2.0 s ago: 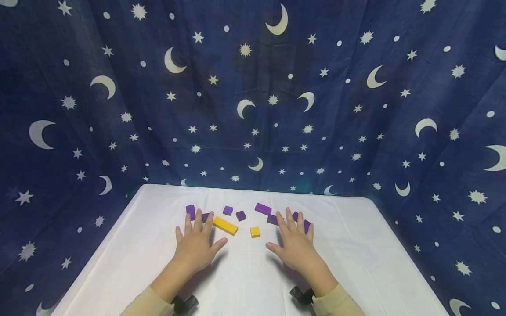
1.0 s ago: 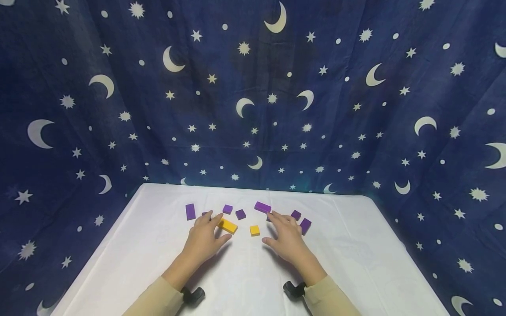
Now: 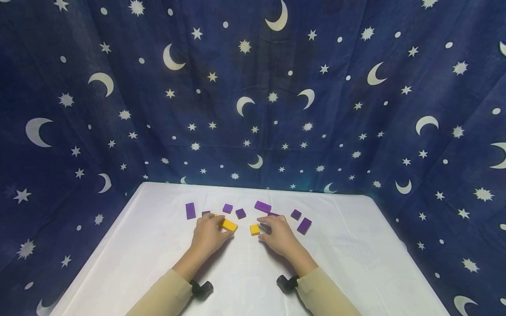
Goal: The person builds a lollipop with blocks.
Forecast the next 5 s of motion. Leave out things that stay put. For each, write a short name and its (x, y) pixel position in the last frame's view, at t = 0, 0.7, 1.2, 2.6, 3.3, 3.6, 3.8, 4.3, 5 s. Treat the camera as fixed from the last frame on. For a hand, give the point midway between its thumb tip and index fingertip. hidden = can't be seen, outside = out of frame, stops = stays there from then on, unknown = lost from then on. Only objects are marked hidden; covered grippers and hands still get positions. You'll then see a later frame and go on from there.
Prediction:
long yellow block: (227, 225) (227, 223) (227, 223) (233, 244) (237, 259) (238, 267) stops
small yellow square block: (255, 229) (255, 229) (255, 229) (253, 234) (252, 236) (249, 238) (247, 240) (243, 243) (242, 244)
left hand: (229, 227) (227, 222) (227, 222) (237, 245) (239, 262) (240, 272) (240, 276) stops
right hand: (259, 229) (256, 229) (256, 229) (254, 235) (252, 238) (249, 241) (247, 243) stops

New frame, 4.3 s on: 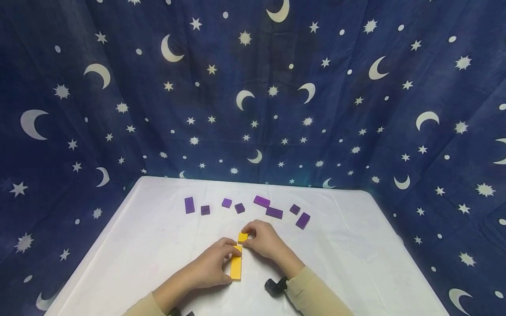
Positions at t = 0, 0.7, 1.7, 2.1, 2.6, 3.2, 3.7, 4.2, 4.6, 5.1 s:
left hand: (238, 272) (237, 272) (237, 270) (237, 270) (238, 258) stops
right hand: (243, 240) (244, 239) (240, 242) (241, 240) (242, 240) (242, 240) (242, 240) (246, 235) (254, 228) (265, 222)

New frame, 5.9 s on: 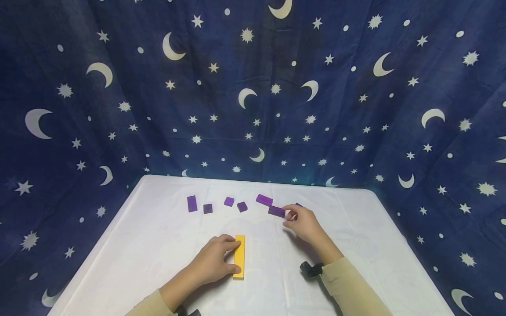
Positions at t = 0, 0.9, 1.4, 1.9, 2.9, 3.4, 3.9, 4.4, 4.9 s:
purple rectangular block: (306, 219) (306, 219) (306, 219) (306, 219) (301, 224) (296, 225) (284, 228) (274, 228) (263, 226)
right hand: (285, 217) (310, 214) (313, 215) (311, 218) (309, 227) (303, 227) (291, 231) (280, 231) (268, 229)

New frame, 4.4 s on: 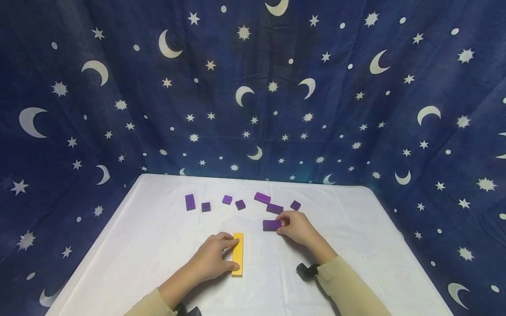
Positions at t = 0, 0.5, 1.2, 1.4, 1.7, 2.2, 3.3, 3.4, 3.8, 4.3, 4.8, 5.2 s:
purple rectangular block: (272, 226) (261, 224) (248, 227) (246, 227) (243, 228) stops
left hand: (240, 256) (241, 256) (241, 256) (241, 256) (241, 255) (241, 255) (241, 255) (241, 255) (241, 256) (241, 255) (241, 251) (242, 244)
right hand: (278, 228) (266, 227) (254, 229) (251, 230) (248, 231) stops

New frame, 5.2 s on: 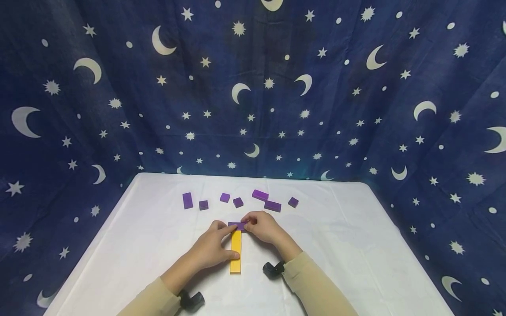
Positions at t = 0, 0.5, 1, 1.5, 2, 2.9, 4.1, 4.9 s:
right hand: (244, 226) (244, 226) (244, 226) (249, 222) (259, 217) (285, 210) (299, 204) (297, 205)

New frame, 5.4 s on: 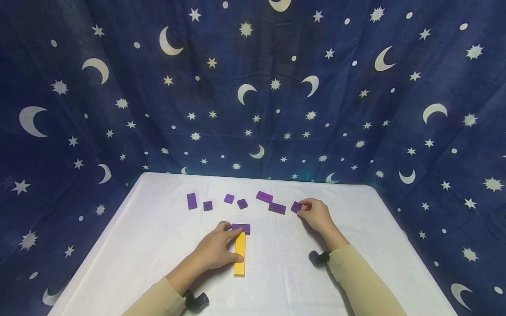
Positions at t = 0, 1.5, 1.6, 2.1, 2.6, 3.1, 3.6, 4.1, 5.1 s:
small purple square block: (296, 207) (263, 214) (261, 215) (254, 217) (249, 219) stops
right hand: (301, 209) (267, 216) (265, 217) (257, 219) (253, 221) stops

